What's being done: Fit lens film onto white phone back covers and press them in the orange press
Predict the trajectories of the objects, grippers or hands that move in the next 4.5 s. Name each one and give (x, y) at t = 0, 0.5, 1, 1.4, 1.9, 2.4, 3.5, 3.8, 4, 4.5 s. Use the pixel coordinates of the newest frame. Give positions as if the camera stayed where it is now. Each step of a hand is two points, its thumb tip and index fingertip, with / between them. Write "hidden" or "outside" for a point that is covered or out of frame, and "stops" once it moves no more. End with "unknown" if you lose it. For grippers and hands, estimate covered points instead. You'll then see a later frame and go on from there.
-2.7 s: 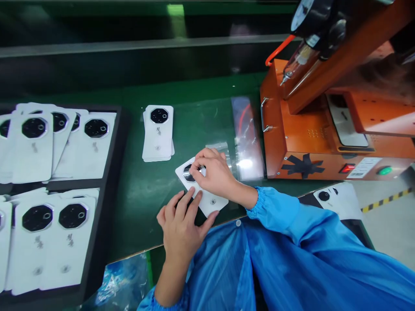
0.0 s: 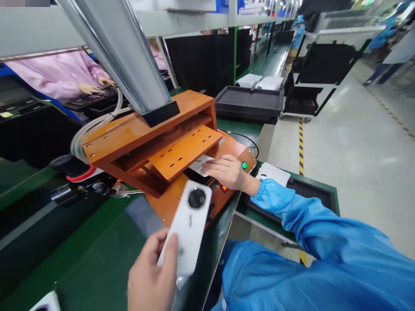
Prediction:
white phone back cover: (187, 226) (204, 233) (220, 239) (218, 227) (216, 229) (218, 230) (218, 228) (219, 227) (219, 227) (269, 193)
white phone back cover: (204, 165) (194, 170) (195, 171) (197, 172) (197, 172) (196, 172) (201, 172) stops
right hand: (212, 173)/(203, 173) (198, 175)/(193, 176) unknown

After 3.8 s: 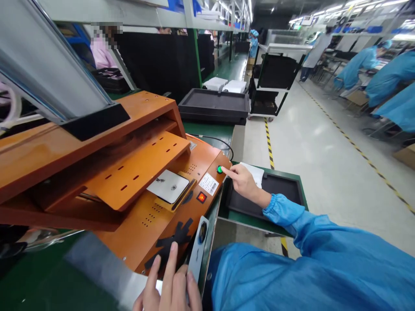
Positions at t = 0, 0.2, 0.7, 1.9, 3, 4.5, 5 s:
white phone back cover: (199, 248) (200, 247) (247, 194) (244, 184) stops
right hand: (235, 175)/(221, 168) (234, 180)/(223, 173) (246, 200)/(244, 199) outside outside outside outside

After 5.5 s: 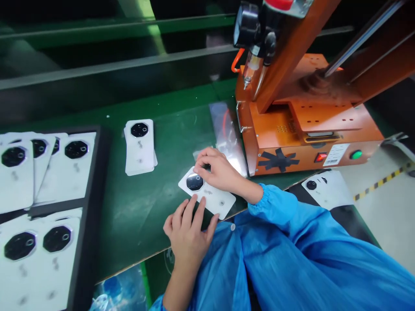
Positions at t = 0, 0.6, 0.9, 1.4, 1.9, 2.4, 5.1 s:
white phone back cover: (207, 193) (207, 193) (206, 193) (205, 193) (210, 201) (295, 199) (294, 124)
left hand: (215, 217)/(207, 199) (212, 214)/(204, 199) (212, 214)/(204, 199) (212, 215)/(204, 199) (193, 215)/(189, 195) unknown
right hand: (195, 169)/(198, 173) (194, 175)/(198, 180) (194, 174)/(198, 178) (191, 178)/(197, 174) (234, 222)/(222, 212) (373, 233)/(372, 223) (323, 130)/(308, 128)

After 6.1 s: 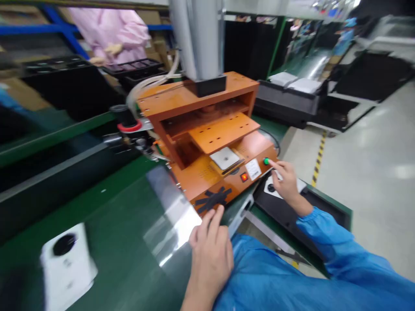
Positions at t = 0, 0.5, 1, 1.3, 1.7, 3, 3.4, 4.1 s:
white phone back cover: (239, 218) (253, 224) (280, 192) (279, 190) (272, 194) stops
left hand: (224, 237)/(230, 238) (232, 271)/(229, 251) (234, 286)/(238, 276) (228, 294)/(234, 284) (176, 289)/(170, 264) (150, 259)/(132, 239) (123, 215)/(107, 199) unknown
right hand: (277, 173)/(272, 163) (253, 228)/(250, 227) (283, 194)/(282, 190) (281, 193)/(281, 184) (228, 250)/(219, 257) (149, 259)/(151, 256) (184, 256)/(177, 262) (184, 259)/(175, 270)

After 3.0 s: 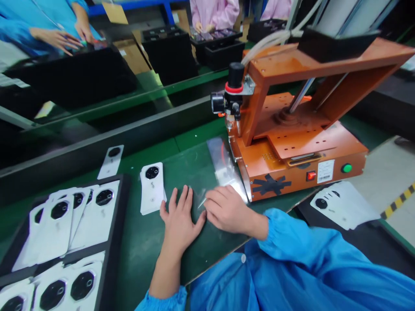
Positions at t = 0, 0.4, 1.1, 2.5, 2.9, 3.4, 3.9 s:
white phone back cover: (111, 162) (111, 162) hidden (208, 203) (206, 211) stops
left hand: (201, 209)/(192, 188) (189, 168)/(181, 152) unknown
right hand: (207, 209)/(208, 207) (234, 221)/(229, 223) (234, 223)/(226, 228) (203, 183)/(203, 186) (198, 192)/(198, 196) stops

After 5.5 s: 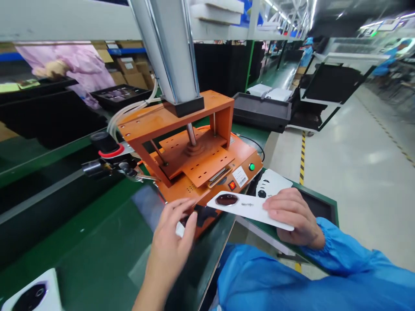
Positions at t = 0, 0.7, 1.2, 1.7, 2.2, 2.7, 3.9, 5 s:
white phone back cover: hidden (205, 176) (211, 214) (231, 257) (227, 224) (230, 227) (248, 204) (248, 204)
white phone back cover: (250, 208) (257, 181) (227, 164) (207, 168) (210, 170) (210, 170) hidden hidden
clear lens film: hidden hidden hidden hidden hidden hidden (138, 253) (141, 283)
left hand: (193, 214)/(195, 202) (209, 173)/(203, 174) (203, 228)/(207, 225) (212, 274)/(222, 277) (212, 240)/(213, 242) (216, 245)/(217, 243) (126, 264)/(129, 258) (141, 289)/(141, 278)
right hand: (275, 221)/(268, 217) (278, 195)/(267, 192) (237, 173)/(226, 171) (214, 173)/(205, 174) (253, 174)/(246, 166) (256, 191)/(252, 179) (243, 234)/(236, 235) (141, 279)/(143, 275)

